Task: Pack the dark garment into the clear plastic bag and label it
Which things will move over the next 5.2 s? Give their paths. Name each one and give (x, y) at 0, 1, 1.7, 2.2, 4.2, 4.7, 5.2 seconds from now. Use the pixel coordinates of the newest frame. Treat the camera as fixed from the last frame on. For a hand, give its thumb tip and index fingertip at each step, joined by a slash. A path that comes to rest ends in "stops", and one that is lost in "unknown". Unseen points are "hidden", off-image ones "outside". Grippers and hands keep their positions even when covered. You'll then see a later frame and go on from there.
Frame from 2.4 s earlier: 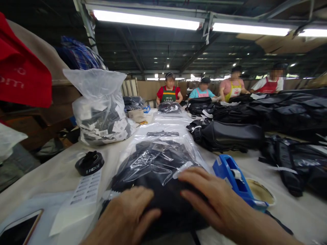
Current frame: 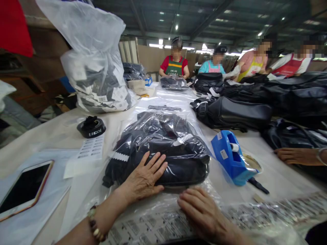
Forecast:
left hand: (164, 187)/(167, 164) (163, 187)/(170, 165) (158, 178)/(160, 183) (159, 178)/(159, 182) unknown
right hand: (187, 206)/(176, 198) (184, 191)/(178, 193) (182, 187)/(184, 191) (203, 184)/(203, 191) (257, 162)/(253, 166) (258, 161)/(252, 170) (254, 181)/(250, 189)

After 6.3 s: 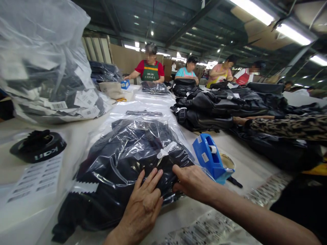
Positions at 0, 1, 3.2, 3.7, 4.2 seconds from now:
dark garment in clear plastic bag: (130, 170) (139, 168) hidden (143, 169) (138, 174)
left hand: (158, 194)/(160, 201) (105, 242)/outside unknown
right hand: (175, 186)/(175, 177) (175, 204)/(164, 191) (238, 183)/(231, 185) unknown

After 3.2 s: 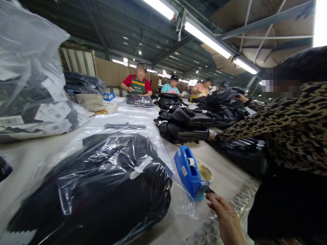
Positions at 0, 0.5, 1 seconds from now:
dark garment in clear plastic bag: hidden (115, 193) (102, 202)

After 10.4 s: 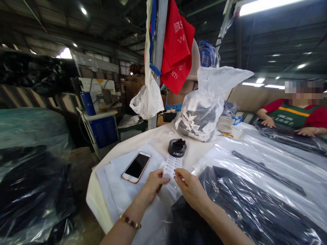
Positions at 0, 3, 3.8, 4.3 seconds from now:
dark garment in clear plastic bag: (245, 214) outside (269, 242) outside
left hand: (173, 182)/(171, 175) outside (283, 216)/(271, 213) (280, 220)/(271, 217)

